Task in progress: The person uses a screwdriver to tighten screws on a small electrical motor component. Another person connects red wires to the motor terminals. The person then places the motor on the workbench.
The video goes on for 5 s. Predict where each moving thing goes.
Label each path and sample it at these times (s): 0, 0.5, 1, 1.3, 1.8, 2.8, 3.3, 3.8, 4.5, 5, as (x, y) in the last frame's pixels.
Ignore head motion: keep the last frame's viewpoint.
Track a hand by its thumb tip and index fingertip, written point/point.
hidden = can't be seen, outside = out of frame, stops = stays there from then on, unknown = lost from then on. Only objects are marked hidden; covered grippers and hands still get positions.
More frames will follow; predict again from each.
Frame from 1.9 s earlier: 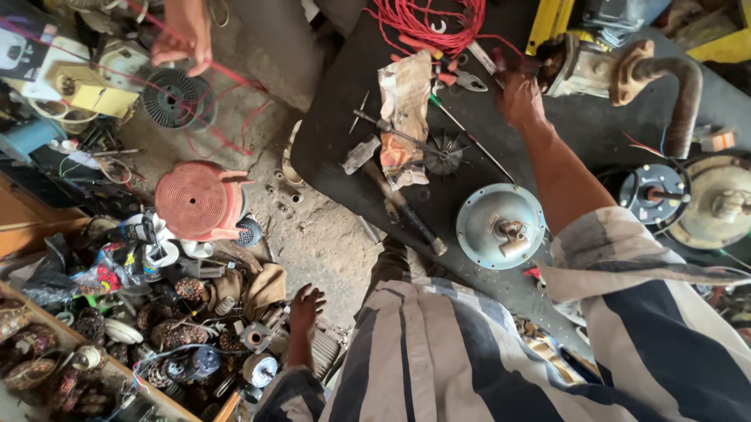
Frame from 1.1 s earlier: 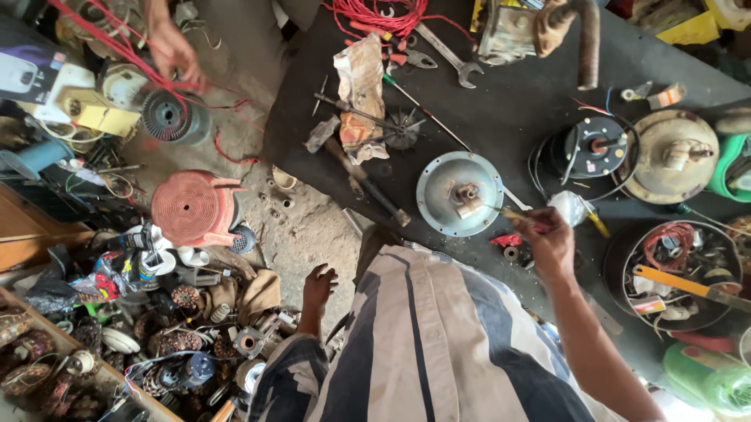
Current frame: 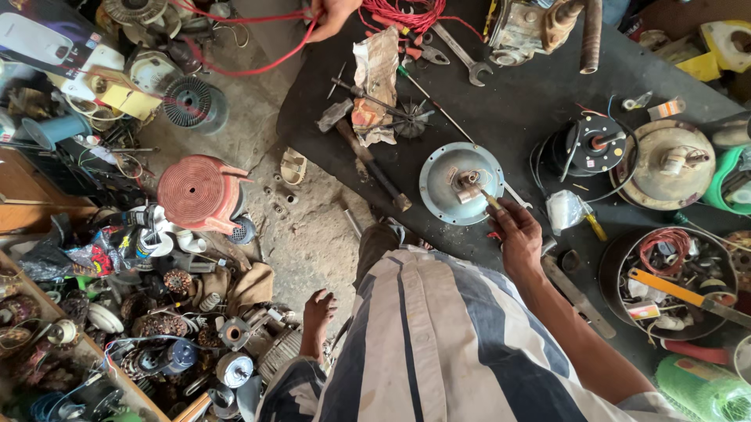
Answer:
blue-grey round fan motor: (461, 183) (461, 183) (461, 183) (452, 191) (456, 195) (448, 194) (445, 200) (447, 201) (450, 198) (450, 187)
small yellow screwdriver with red cap: (492, 202) (486, 199) (470, 197) (469, 204) (475, 211) (467, 208) (462, 216) (465, 217) (471, 211) (467, 202)
left hand: (332, 290)/(329, 284) (334, 286)/(330, 279) (315, 267)/(314, 259) (294, 249)/(292, 244) (285, 239)/(283, 232) (284, 242)/(282, 237) (285, 238)/(283, 233) stops
right hand: (502, 210)/(500, 200) (488, 208)/(491, 196) (468, 206)/(481, 201) (469, 204)/(470, 212) (484, 207)/(469, 226) (475, 209)/(461, 229) (468, 222)/(454, 231) (469, 221)/(455, 235) (479, 214)/(462, 233) (473, 206)/(458, 224)

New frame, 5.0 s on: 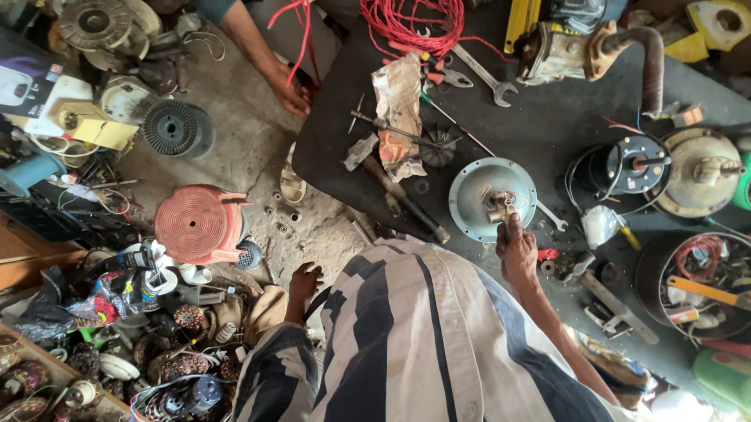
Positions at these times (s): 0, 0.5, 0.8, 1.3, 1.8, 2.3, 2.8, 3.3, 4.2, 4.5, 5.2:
blue-grey round fan motor: (493, 199) (477, 160) (468, 145) (463, 134) (461, 134) (464, 134) (466, 135) (465, 134) (465, 132) (464, 132) (459, 136)
small yellow screwdriver with red cap: (509, 212) (498, 174) (491, 156) (488, 142) (487, 141) (490, 142) (491, 143) (491, 142) (491, 141) (490, 140) (485, 143)
left hand: (322, 264)/(316, 258) (324, 266)/(319, 260) (327, 274)/(322, 270) (332, 279)/(327, 273) (333, 277)/(329, 273) stops
right hand: (517, 215)/(502, 233) (506, 169)/(490, 188) (500, 151)/(487, 170) (497, 137)/(485, 154) (496, 134)/(484, 150) (499, 134)/(489, 149) (500, 133)/(490, 151) (501, 133)/(490, 149) (500, 130)/(489, 148) (499, 130)/(488, 147) (493, 133)/(485, 150)

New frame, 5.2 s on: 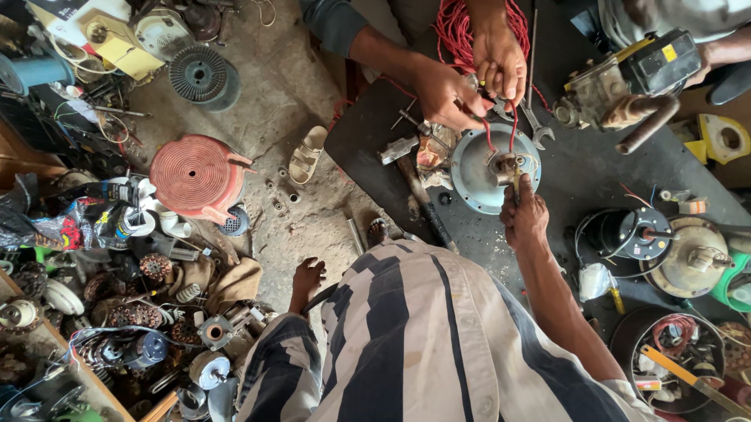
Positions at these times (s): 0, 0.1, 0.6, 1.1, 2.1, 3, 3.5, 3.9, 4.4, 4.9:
blue-grey round fan motor: (495, 169) (495, 169) (496, 167) (494, 167) (490, 169) (485, 171) (483, 172) stops
right hand: (528, 176)/(514, 189) (528, 176)/(513, 189) (529, 174)/(514, 186) (527, 174)/(513, 186) (520, 175)/(507, 193) (515, 178)/(502, 199) (512, 179)/(501, 201) stops

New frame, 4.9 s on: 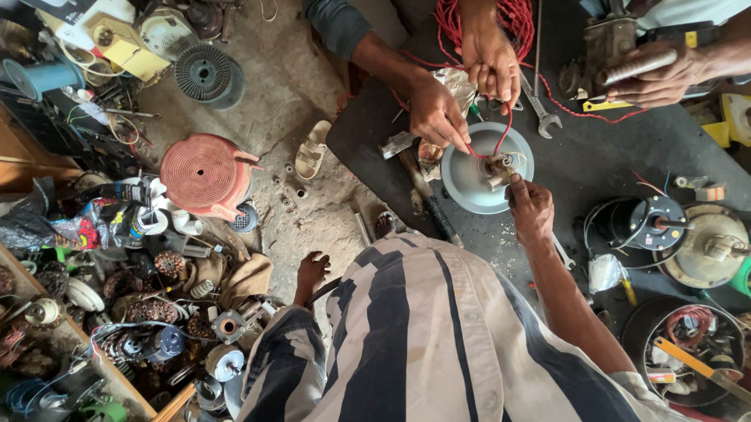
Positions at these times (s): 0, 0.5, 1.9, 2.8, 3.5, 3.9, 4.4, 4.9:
blue-grey round fan motor: (487, 168) (487, 159) (533, 248) (526, 250) (508, 248) (546, 261) stops
small yellow screwdriver with red cap: (510, 178) (511, 172) (563, 276) (597, 291) (630, 295) (639, 297) (636, 292) (637, 286)
left hand: (330, 252)/(325, 248) (329, 254)/(323, 249) (484, 197)/(518, 219) (501, 233)/(504, 228) (496, 217)/(480, 215) (532, 263)/(530, 216) (543, 268)/(514, 219) (546, 271)/(504, 224)
right hand: (516, 176)/(506, 198) (515, 170)/(504, 193) (569, 277)/(548, 301) (610, 300)/(599, 299) (638, 304)/(635, 290) (641, 306)/(638, 292) (640, 300)/(636, 287) (639, 293)/(636, 282)

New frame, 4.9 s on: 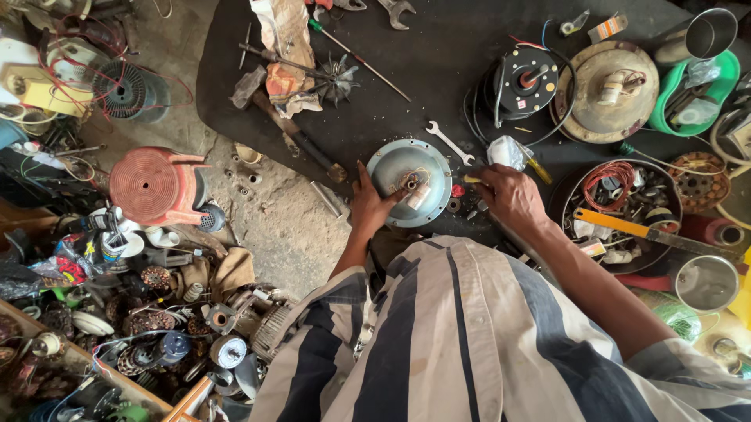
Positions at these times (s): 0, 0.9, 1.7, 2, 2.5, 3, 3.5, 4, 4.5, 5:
small yellow screwdriver with red cap: (472, 179) (457, 176) (418, 152) (381, 148) (399, 150) (417, 152) (436, 155) (461, 210) (453, 205) (453, 199)
left hand: (407, 193)/(355, 160) (409, 194)/(354, 161) (407, 193)/(350, 161) (407, 193)/(351, 159) (407, 194)/(353, 160) (409, 194)/(355, 160) (410, 203)/(353, 184) (420, 212)/(382, 151) stops
right hand: (474, 186)/(471, 175) (471, 178)/(465, 172) (427, 154)/(426, 147) (392, 145)/(382, 146) (388, 148)/(380, 147) (385, 155)/(385, 151) (455, 155)/(451, 147) (472, 214)/(471, 202) (476, 211)/(466, 200) (466, 212)/(457, 197)

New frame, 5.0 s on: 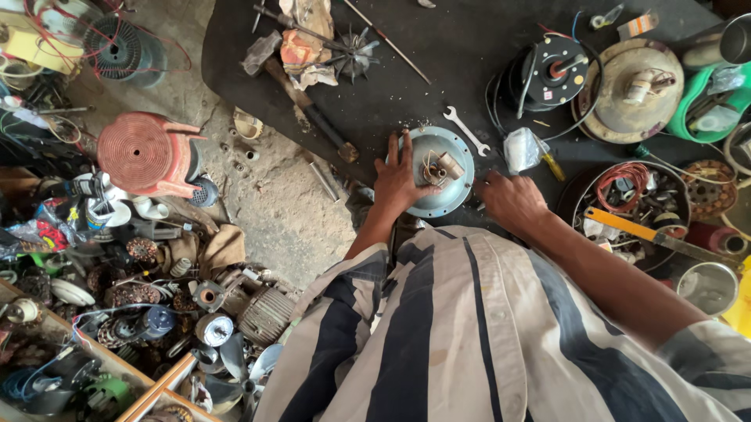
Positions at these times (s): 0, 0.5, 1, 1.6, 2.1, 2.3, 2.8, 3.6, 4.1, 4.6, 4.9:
blue-grey round fan motor: (432, 171) (429, 172) (428, 169) (421, 183) (504, 170) (515, 172) (499, 188) (703, 169) (689, 183) stops
small yellow screwdriver with red cap: (483, 182) (524, 158) (555, 122) stops
left hand: (440, 197)/(405, 133) (435, 190)/(390, 138) (419, 187)/(372, 137) (413, 195)/(373, 139) (460, 110)/(493, 97) (503, 99)/(549, 89) (514, 78)/(545, 92) (401, 140)/(420, 132) (400, 145)/(416, 138) (414, 184)/(419, 166) (411, 215)/(425, 199)
right hand: (490, 199)/(481, 184) (521, 159)/(517, 147) (470, 187)/(472, 176) (446, 167)/(457, 160) (546, 139)/(515, 138) (548, 138)/(514, 143) (545, 141)/(517, 159) (691, 219)/(675, 201) (678, 219)/(663, 203) (646, 213)/(623, 212) (694, 215)/(694, 220)

